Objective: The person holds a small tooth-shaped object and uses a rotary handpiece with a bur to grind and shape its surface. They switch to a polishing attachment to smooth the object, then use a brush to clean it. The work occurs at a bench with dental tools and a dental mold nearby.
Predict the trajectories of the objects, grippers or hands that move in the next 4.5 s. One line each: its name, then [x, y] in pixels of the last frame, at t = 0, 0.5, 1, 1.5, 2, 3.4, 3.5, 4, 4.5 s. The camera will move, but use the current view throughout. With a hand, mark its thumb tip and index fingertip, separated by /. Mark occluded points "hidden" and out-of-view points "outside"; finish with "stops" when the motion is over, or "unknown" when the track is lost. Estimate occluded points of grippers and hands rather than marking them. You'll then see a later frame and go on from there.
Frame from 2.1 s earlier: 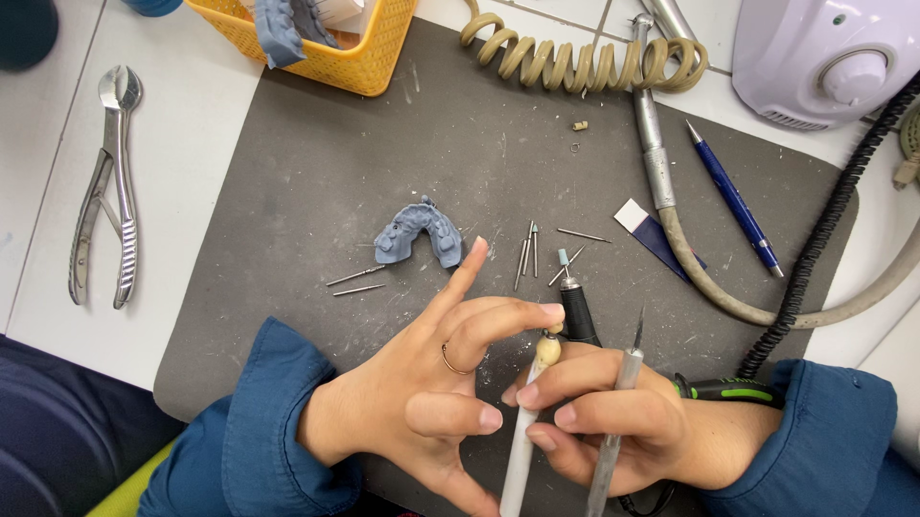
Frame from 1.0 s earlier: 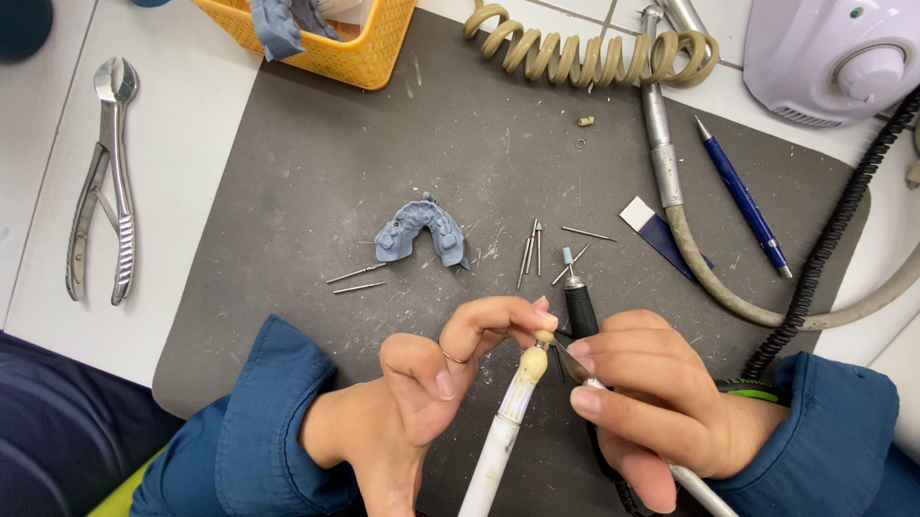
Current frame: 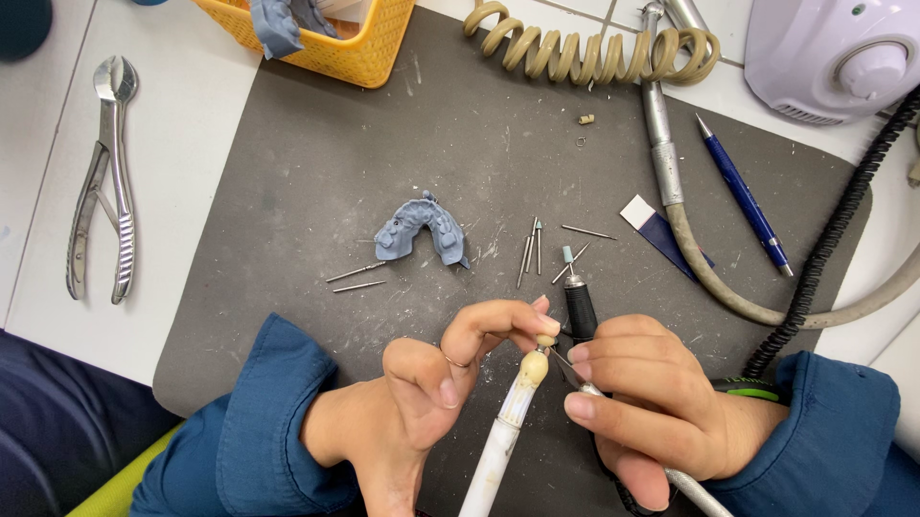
white holder stick with wax tip: [502, 441] [507, 445] [520, 450] [532, 428] [517, 436] stops
metal craft knife: [650, 449] [650, 454] [678, 433] [646, 415] [652, 433] [635, 452] stops
left hand: outside/[447, 384] outside/[452, 390] outside/[461, 426] [521, 509]/[498, 416] outside/[451, 378] outside/[460, 394] stops
right hand: [657, 515]/[579, 398] outside/[582, 402] outside/[630, 410] [543, 399]/[601, 378] [622, 457]/[587, 397] [595, 414]/[593, 397] stops

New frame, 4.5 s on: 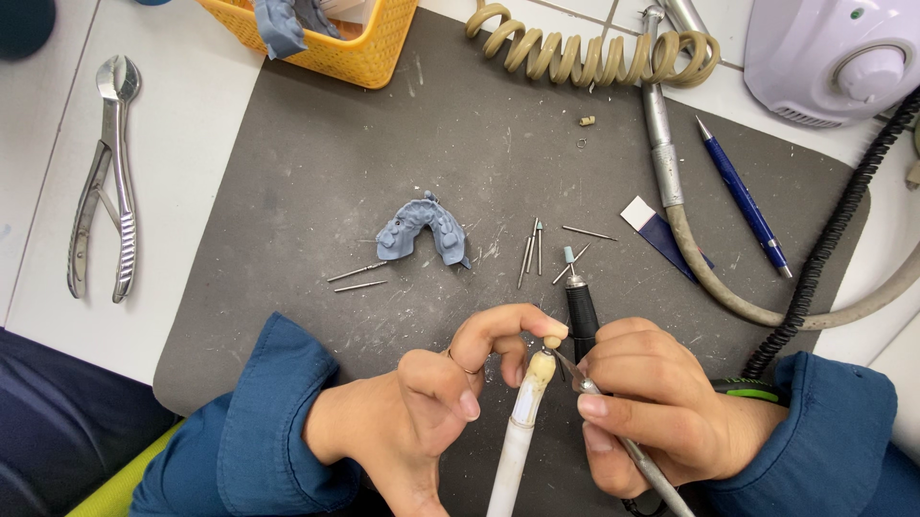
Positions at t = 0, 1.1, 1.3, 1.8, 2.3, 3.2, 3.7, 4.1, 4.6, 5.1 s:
white holder stick with wax tip: [517, 438] [515, 439] [515, 440] [515, 440] [519, 445] [522, 441] [527, 441] [530, 430] [533, 405] [532, 402]
metal craft knife: [632, 449] [633, 452] [633, 452] [634, 454] [643, 462] [659, 449] [665, 452] [662, 454] [672, 457] [658, 448]
left hand: outside/[461, 395] outside/[459, 396] outside/[461, 398] outside/[459, 398] outside/[469, 425] outside/[475, 427] outside/[482, 430] [518, 498]/[496, 444] [521, 430]/[515, 444] [520, 426]/[514, 439]
right hand: [595, 413]/[594, 396] [595, 413]/[594, 397] [593, 415]/[592, 399] [593, 415]/[592, 399] [592, 425]/[602, 414] [599, 416]/[593, 410] [606, 437]/[606, 414] [612, 420]/[601, 410] [626, 420]/[629, 412] [608, 412]/[601, 402]

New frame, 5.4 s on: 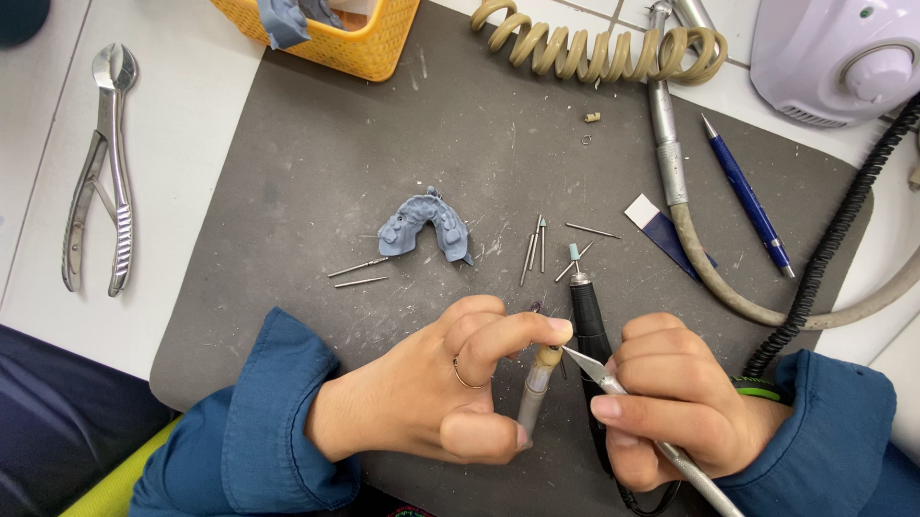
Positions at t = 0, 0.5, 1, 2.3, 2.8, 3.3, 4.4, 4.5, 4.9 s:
small tooth-shaped crown: [558, 342] [550, 331] [552, 338] [552, 339] [553, 337] [553, 337] [550, 320] stops
white holder stick with wax tip: [533, 395] [514, 433] [513, 437] [516, 437] [517, 437] [519, 436] [529, 417] [533, 400] [534, 393]
metal craft knife: [664, 447] [660, 441] [664, 448] [662, 448] [662, 448] [661, 448] [690, 430] [673, 433] [682, 436]
left hand: [521, 423]/[520, 435] outside/[453, 382] outside/[455, 384] outside/[459, 391] outside/[465, 396] outside/[470, 406] [520, 511]/[491, 403] [529, 472]/[505, 409] [528, 458]/[511, 412]
right hand: [612, 411]/[607, 403] [601, 399]/[603, 392] [605, 403]/[607, 394] [606, 404]/[607, 398] [605, 406]/[608, 396] [602, 403]/[603, 394] [663, 452]/[645, 382] [641, 455]/[624, 383] [609, 428]/[600, 368]

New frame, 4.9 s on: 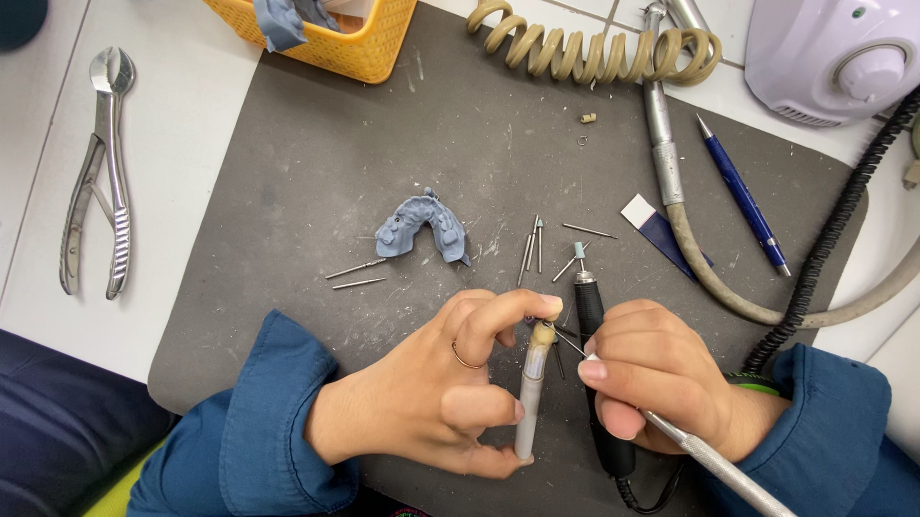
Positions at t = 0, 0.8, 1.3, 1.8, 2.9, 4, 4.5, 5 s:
small tooth-shaped crown: [551, 314] [550, 313] [545, 295] [547, 300] [549, 293] [547, 299] stops
white holder stick with wax tip: [530, 392] [533, 392] [530, 370] [534, 374] [537, 374] stops
metal craft knife: [676, 434] [679, 428] [614, 360] [628, 364] [689, 403] stops
left hand: [524, 457]/[508, 411] [530, 462]/[510, 407] [523, 427]/[518, 384] [536, 449]/[507, 386] [545, 453]/[504, 384] [546, 467]/[503, 387] [543, 460]/[510, 394] [544, 460]/[512, 391]
right hand: [604, 427]/[595, 367] [589, 399]/[600, 362] [532, 351]/[584, 322] [556, 349]/[570, 319] [619, 385]/[582, 323] [630, 393]/[584, 329] stops

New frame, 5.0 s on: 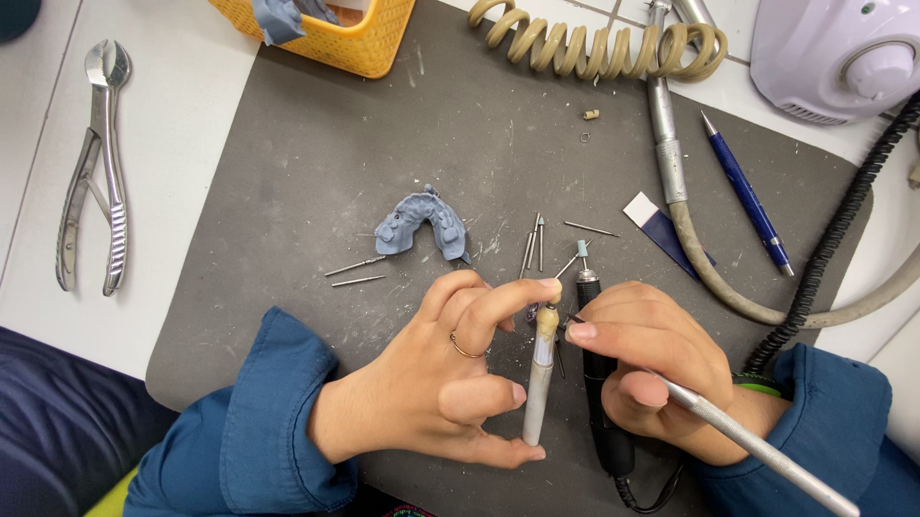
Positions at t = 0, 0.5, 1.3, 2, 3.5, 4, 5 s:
small tooth-shaped crown: [553, 299] [554, 299] [558, 300] [562, 301] [462, 231] [478, 227] [550, 286]
white holder stick with wax tip: [540, 378] [541, 378] [551, 428] [541, 371] [450, 419] stops
metal craft knife: [693, 402] [694, 404] [650, 415] [636, 373] [518, 371] stops
black rotary handpiece: [597, 375] [597, 375] [597, 375] [597, 375] [597, 375] [610, 406] [762, 441]
left hand: [545, 458]/[514, 389] [545, 460]/[514, 390] [532, 421]/[505, 466] [541, 448]/[522, 364] [447, 234]/[439, 172] [461, 231]/[456, 170] [535, 293]/[509, 233]
right hand: [630, 388]/[584, 324] [631, 393]/[588, 328] [589, 426]/[574, 378] [535, 326]/[558, 325] [534, 330]/[486, 298] [608, 329]/[579, 308] [677, 350]/[702, 301]

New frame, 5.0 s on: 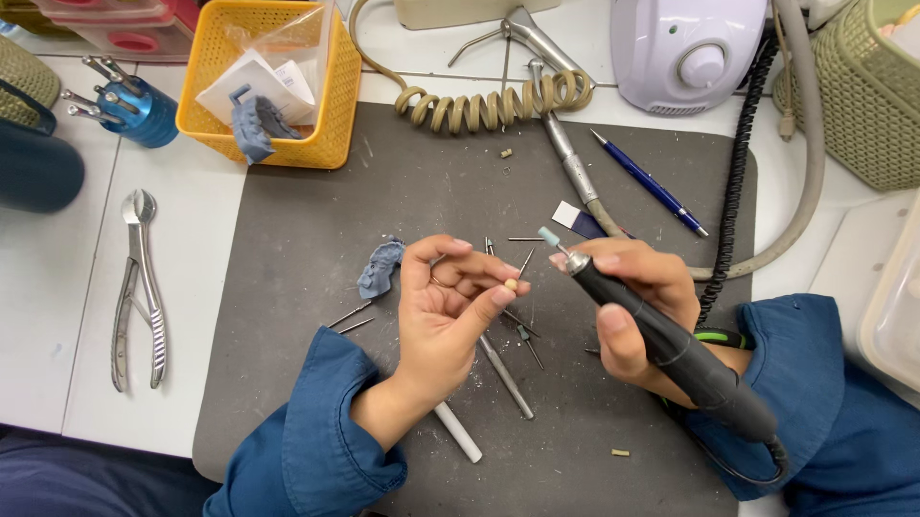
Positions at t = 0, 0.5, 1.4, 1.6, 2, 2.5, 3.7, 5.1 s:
small tooth-shaped crown: [510, 284] [527, 318] [531, 322] [531, 321] [533, 320] [534, 323] [534, 324] [535, 316]
black rotary handpiece: [670, 349] [680, 404] stops
left hand: [500, 293]/[466, 249] [511, 321]/[474, 266] [517, 320]/[482, 260] stops
right hand: [616, 307]/[622, 261] [596, 370]/[603, 332] [593, 372]/[594, 334] [593, 371]/[596, 332] [599, 367]/[600, 327] [594, 373]/[596, 332] [594, 377]/[595, 335] [597, 371]/[600, 329]

